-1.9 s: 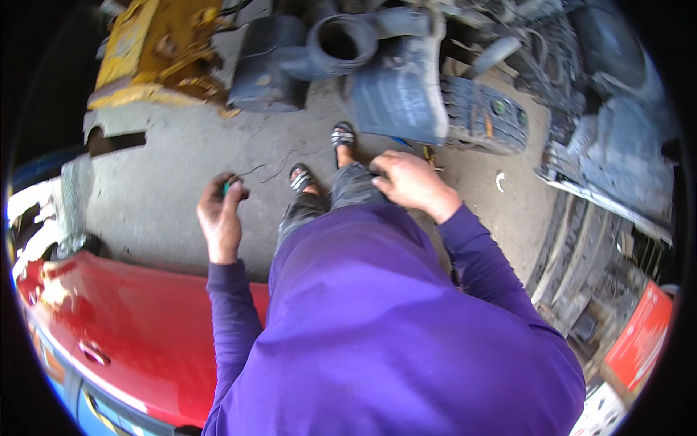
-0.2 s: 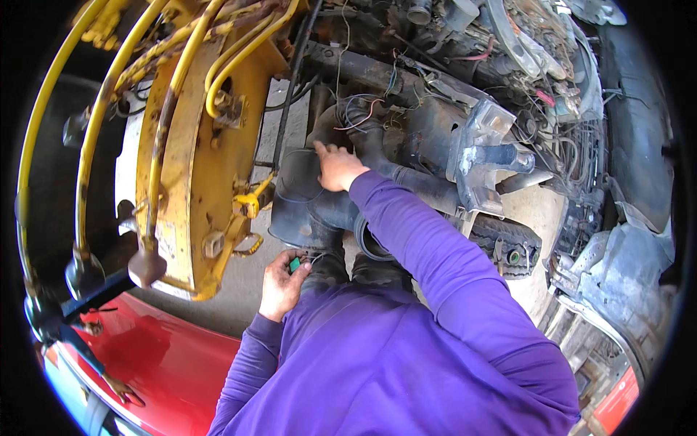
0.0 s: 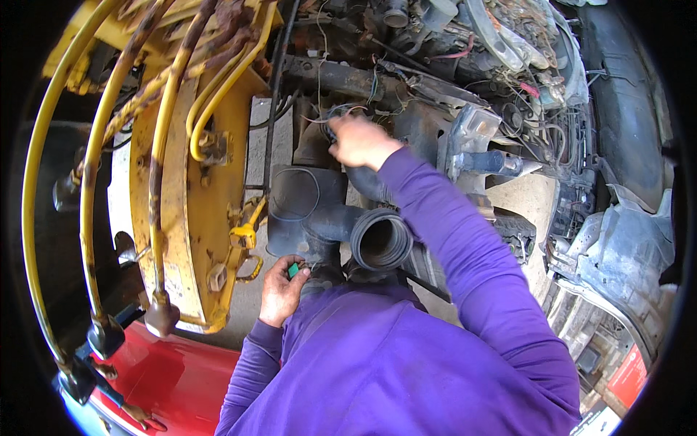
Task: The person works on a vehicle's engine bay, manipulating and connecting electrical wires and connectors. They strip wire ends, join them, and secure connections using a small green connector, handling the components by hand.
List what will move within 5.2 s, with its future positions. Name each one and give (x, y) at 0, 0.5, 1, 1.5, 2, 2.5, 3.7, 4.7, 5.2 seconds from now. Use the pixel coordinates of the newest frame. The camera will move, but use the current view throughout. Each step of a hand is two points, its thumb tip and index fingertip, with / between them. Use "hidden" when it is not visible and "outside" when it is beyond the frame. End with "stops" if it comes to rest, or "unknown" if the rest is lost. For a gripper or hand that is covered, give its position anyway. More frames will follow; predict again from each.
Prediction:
small green connector: (293, 269) (284, 264) (292, 287) (267, 274) (280, 263) (278, 267) (294, 267) (290, 248) (291, 248)
test light probe with green wire: hidden hidden hidden (500, 141) (500, 141) (500, 141) (514, 71) (497, 126) (493, 137)
left hand: (305, 272)/(302, 261) (298, 264)/(292, 255) (302, 284)/(296, 277) (278, 275)/(274, 270) (290, 267)/(285, 262) (290, 268)/(283, 265) (309, 266)/(298, 259) (302, 248)/(295, 242) (301, 247)/(296, 241)
right hand: (339, 149)/(337, 127) (395, 64)/(396, 60) (474, 65)/(466, 62) (442, 185)/(439, 187) (397, 149)/(397, 140) (412, 147)/(408, 142) (528, 72)/(516, 81) unknown

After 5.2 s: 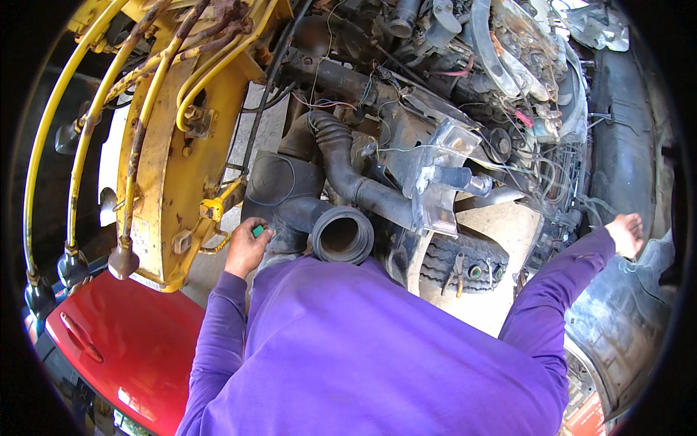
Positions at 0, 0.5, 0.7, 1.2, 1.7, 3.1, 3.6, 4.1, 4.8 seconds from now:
small green connector: (258, 231) (256, 233) (251, 235) (256, 240) (257, 244) (262, 275) (263, 276) (255, 261) (246, 242)
test light probe with green wire: (479, 161) hidden hidden hidden hidden hidden hidden hidden (382, 131)
left hand: (268, 232)/(264, 226) (267, 235)/(262, 230) (264, 237)/(257, 232) (267, 241)/(261, 236) (267, 243)/(260, 237) (272, 274)/(263, 267) (273, 274)/(264, 268) (266, 261)/(258, 253) (257, 246)/(251, 236)
right hand: (631, 221)/(634, 220) (588, 220)/(581, 209) (520, 219)/(516, 209) (511, 197)/(506, 208) (372, 140)/(378, 128) (376, 144)/(377, 142) (374, 144)/(373, 140) (376, 131)/(380, 129) (598, 120)/(581, 112)

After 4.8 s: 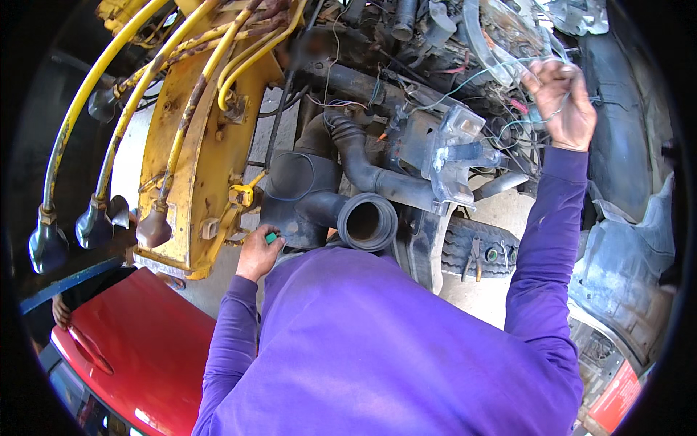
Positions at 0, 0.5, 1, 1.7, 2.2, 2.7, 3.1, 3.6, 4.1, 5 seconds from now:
small green connector: (270, 238) (276, 230) (273, 224) (272, 224) (267, 223) (270, 220) (268, 215) (273, 216) (271, 216) (277, 217)
test light probe with green wire: (396, 122) (479, 119) (476, 155) (497, 213) (474, 218) (457, 222) (447, 224) (466, 231) (431, 224) (516, 240)
left hand: (281, 240)/(274, 232) (285, 230)/(279, 223) (284, 228)/(278, 221) (280, 225)/(276, 218) (278, 226)/(272, 220) (281, 223)/(277, 216) (279, 218)/(275, 211) (282, 219)/(278, 212) stops

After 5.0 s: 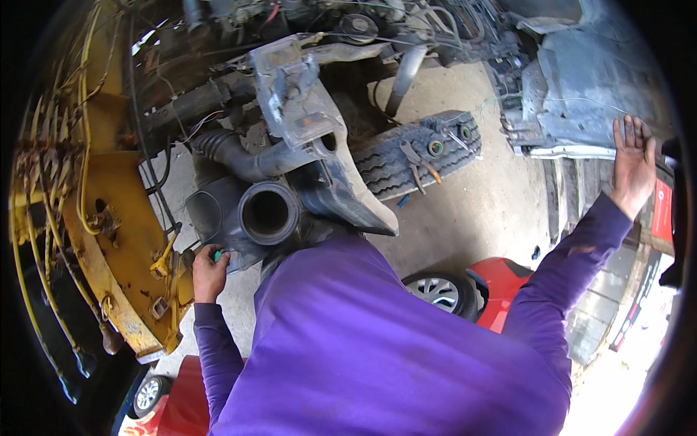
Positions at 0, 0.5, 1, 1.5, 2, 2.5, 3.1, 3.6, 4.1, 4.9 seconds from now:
small green connector: (217, 256) (203, 259) (201, 261) (209, 265) (218, 282) hidden hidden hidden hidden hidden
test light probe with green wire: (447, 117) (495, 99) (446, 174) hidden hidden hidden hidden hidden hidden (389, 153)
left hand: (225, 255)/(218, 250) (210, 255)/(208, 254) (206, 255)/(205, 256) (213, 256)/(208, 257) (223, 274)/(219, 275) (269, 292)/(260, 295) (322, 265)/(313, 270) (331, 262)/(321, 268) (275, 286)/(261, 289) (217, 267)/(218, 265)
right hand: (652, 141)/(638, 122) (662, 218)/(657, 214) (630, 174)/(624, 169) (394, 139)/(391, 128) (372, 121)/(365, 114) (330, 131)/(331, 127) (335, 129)/(337, 126) (335, 127)/(337, 125) (347, 123)/(348, 122) (493, 66)/(480, 80)

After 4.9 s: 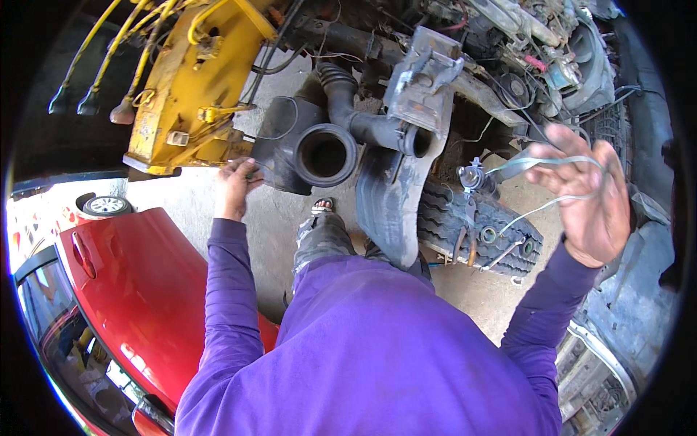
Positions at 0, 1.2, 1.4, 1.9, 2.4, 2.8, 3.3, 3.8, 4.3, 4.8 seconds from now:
small green connector: hidden (274, 172) (272, 168) (268, 157) (263, 143) (266, 148) (269, 149) (268, 155) (271, 156) (272, 159)
test light probe with green wire: (472, 178) (280, 204) (254, 191) (268, 163) (336, 198) (325, 208) (324, 203) (326, 214) stops
left hand: (252, 160)/(254, 161) (268, 162)/(273, 163) (253, 149)/(261, 147) (269, 131)/(276, 122) (275, 150)/(275, 132) (276, 158)/(278, 139) (280, 155)/(283, 141) (277, 163)/(280, 147) (280, 164)/(283, 149) (282, 168)/(284, 152)
right hand: (607, 173)/(589, 177) (251, 173)/(261, 173) (249, 173)/(247, 164) (260, 167)/(258, 155) (308, 164)/(297, 139) (296, 175)/(282, 150) (287, 168)/(281, 163) (291, 176)/(281, 166) (292, 177)/(280, 171) (293, 180)/(279, 175)

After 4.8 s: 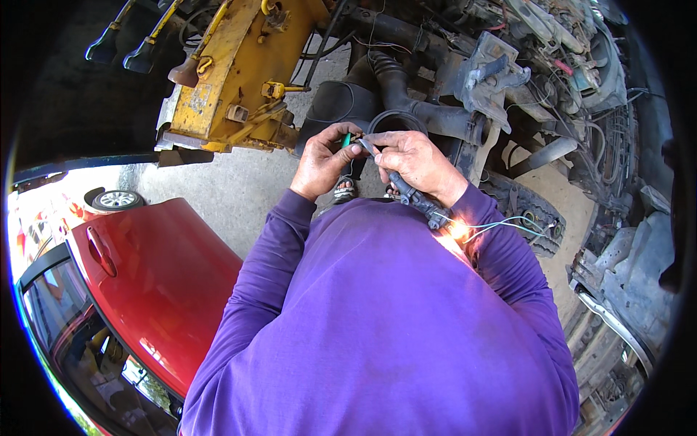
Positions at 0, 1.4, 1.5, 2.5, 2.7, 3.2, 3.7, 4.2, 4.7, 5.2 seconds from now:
small green connector: (347, 140) (353, 144) (353, 143) (354, 142) (355, 141) (354, 141) (356, 142) (358, 142) stops
test light probe with green wire: (412, 196) (422, 204) (422, 204) (424, 202) (425, 201) (426, 205) (428, 206) (428, 206) (430, 206) (430, 200)
left hand: (359, 148)/(358, 133) (367, 153)/(366, 137) (368, 152)/(367, 137) (369, 149)/(367, 134) (370, 150)/(369, 134) (371, 149)/(368, 131) (371, 152)/(369, 135) (372, 153)/(370, 136) (377, 153)/(374, 134) (375, 149)/(374, 131)
right hand: (382, 159)/(363, 155) (391, 168)/(367, 152) (389, 167)/(367, 151) (390, 165)/(371, 151) (392, 163)/(373, 149) (392, 168)/(371, 152) (396, 168)/(373, 152) (396, 168)/(374, 151) (399, 167)/(377, 150) (400, 163)/(377, 147)

